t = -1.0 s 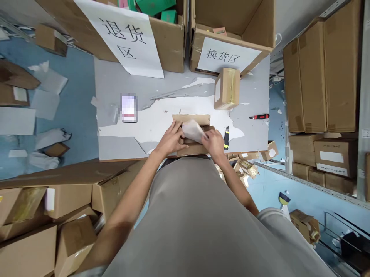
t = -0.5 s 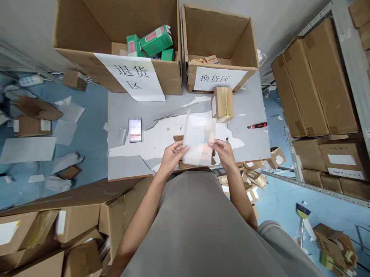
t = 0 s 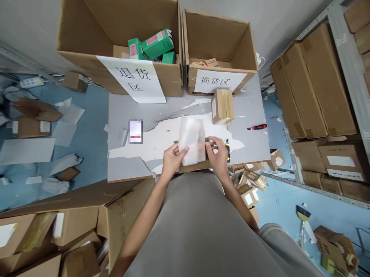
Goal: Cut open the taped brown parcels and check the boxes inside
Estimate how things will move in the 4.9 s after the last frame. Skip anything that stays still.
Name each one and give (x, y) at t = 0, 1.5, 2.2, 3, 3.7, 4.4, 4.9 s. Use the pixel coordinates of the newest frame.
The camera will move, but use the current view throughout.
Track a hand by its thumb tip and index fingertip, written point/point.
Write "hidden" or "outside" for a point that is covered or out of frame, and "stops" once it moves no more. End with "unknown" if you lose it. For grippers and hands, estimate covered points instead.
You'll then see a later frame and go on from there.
small orange printed box: (195, 142) (191, 147) (195, 147) (199, 150) (196, 144) (178, 153) (178, 157)
white foam wrapping sheet: (192, 140) (191, 144) (197, 141) (197, 147) (177, 149) (186, 142) (186, 142)
left hand: (190, 147)/(187, 145) (188, 148)/(187, 143) (188, 148)/(184, 147) (191, 149)/(190, 147) (172, 148)/(169, 141) (165, 157)/(172, 151) (167, 156)/(172, 149)
right hand: (204, 142)/(205, 138) (198, 152)/(199, 149) (204, 155)/(204, 153) (201, 150)/(202, 150) (203, 146)/(204, 145) (184, 159)/(192, 151) (186, 157)/(190, 155)

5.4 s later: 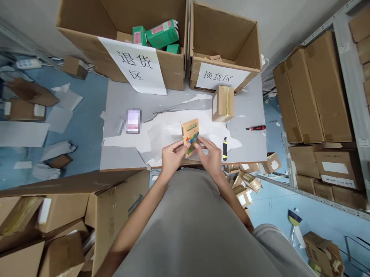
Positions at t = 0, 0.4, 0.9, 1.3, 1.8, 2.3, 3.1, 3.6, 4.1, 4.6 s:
small orange printed box: (190, 136) (209, 141) (206, 141) (216, 145) (215, 150) (215, 150) (211, 144) (219, 142) (207, 136) (191, 144)
left hand: (193, 144)/(189, 141) (204, 144)/(196, 138) (208, 145)/(202, 143) (211, 150)/(204, 140) (209, 153)/(203, 149) (208, 154)/(196, 154) (205, 143)/(202, 140) (220, 158)/(222, 156) (202, 140)/(195, 134) (197, 139)/(196, 135)
right hand: (195, 144)/(194, 139) (215, 142)/(208, 140) (215, 145)/(212, 138) (224, 147)/(215, 145) (223, 153)/(217, 149) (224, 152)/(216, 147) (223, 143)/(214, 143) (212, 143)/(206, 142) (216, 142)/(215, 140) (200, 157)/(195, 157)

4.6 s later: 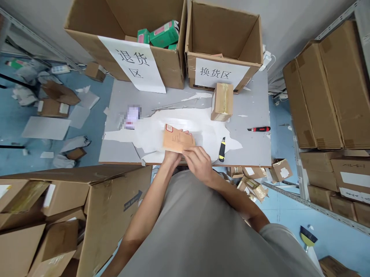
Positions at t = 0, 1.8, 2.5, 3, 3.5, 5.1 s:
white foam wrapping sheet: (182, 125) (175, 131) (150, 127) (177, 140) (182, 143) (237, 200)
opened brown cardboard carton: (177, 156) (177, 156) (177, 156) (177, 156) (183, 149) (236, 193)
right hand: (185, 154)/(180, 154) (207, 141)/(213, 135) (178, 146)/(181, 150) (196, 154)/(189, 148) (192, 151)/(186, 150) unknown

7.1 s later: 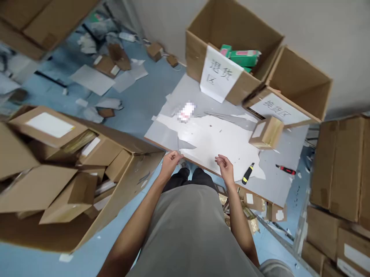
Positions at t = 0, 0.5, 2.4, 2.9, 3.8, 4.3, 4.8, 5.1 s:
taped brown parcel with white label: hidden outside outside (175, 144) (217, 142) stops
left hand: (184, 154)/(175, 162) (136, 174)/(126, 189) (29, 175)/outside (171, 165)/(167, 145) (125, 162)/(124, 158) outside outside outside
right hand: (218, 159)/(217, 157) (175, 139)/(174, 137) (9, 193)/(41, 157) unknown

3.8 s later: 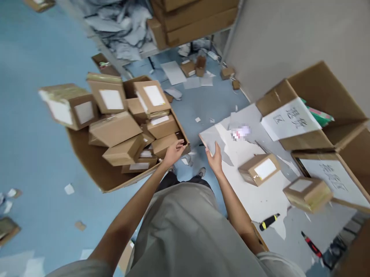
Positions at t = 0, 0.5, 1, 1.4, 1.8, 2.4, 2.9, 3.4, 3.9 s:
brown parcel with yellowish tape and two labels: (71, 106) (71, 106) (62, 104) (108, 118) (234, 147) (250, 160) stops
brown parcel with yellowish tape and white label: (108, 94) (108, 94) (108, 94) (108, 94) (108, 94) (108, 94) (108, 94) (103, 93) (103, 87)
left hand: (186, 146)/(184, 142) (86, 125)/(58, 120) (65, 101)/(26, 92) (106, 126)/(53, 100) (240, 153)/(235, 130) (228, 163)/(230, 157) (103, 124)/(99, 121) (108, 103)/(93, 89) (79, 87)/(70, 74)
right hand: (205, 148)/(213, 141) (99, 129)/(118, 117) (86, 131)/(106, 119) (112, 147)/(125, 123) (227, 162)/(237, 153) (236, 164)/(239, 157) (135, 125)/(139, 118) (89, 83)/(105, 82) (109, 103)/(129, 101)

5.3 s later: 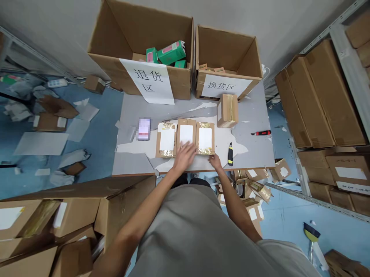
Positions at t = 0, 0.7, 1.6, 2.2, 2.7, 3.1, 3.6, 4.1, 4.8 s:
taped brown parcel with white label: (186, 135) (191, 119) (194, 106) stops
brown parcel with yellowish tape and two labels: (166, 139) (170, 123) (176, 104) (174, 107) (175, 105) (168, 133) (190, 154) stops
brown parcel with yellowish tape and white label: (205, 138) (211, 121) (212, 107) stops
left hand: (192, 152)/(194, 146) (170, 138)/(164, 128) (186, 118)/(175, 112) (186, 123)/(173, 117) (183, 121)/(171, 113) (166, 153)/(159, 138) (175, 165)/(181, 147) (175, 164)/(175, 156) (174, 165)/(175, 161)
right hand: (209, 151)/(210, 149) (210, 133)/(216, 127) (217, 123)/(226, 116) (216, 136)/(220, 128) (207, 140)/(211, 131) (201, 150)/(204, 140) (202, 162)/(204, 153) (199, 160)/(201, 156) (206, 160)/(204, 158)

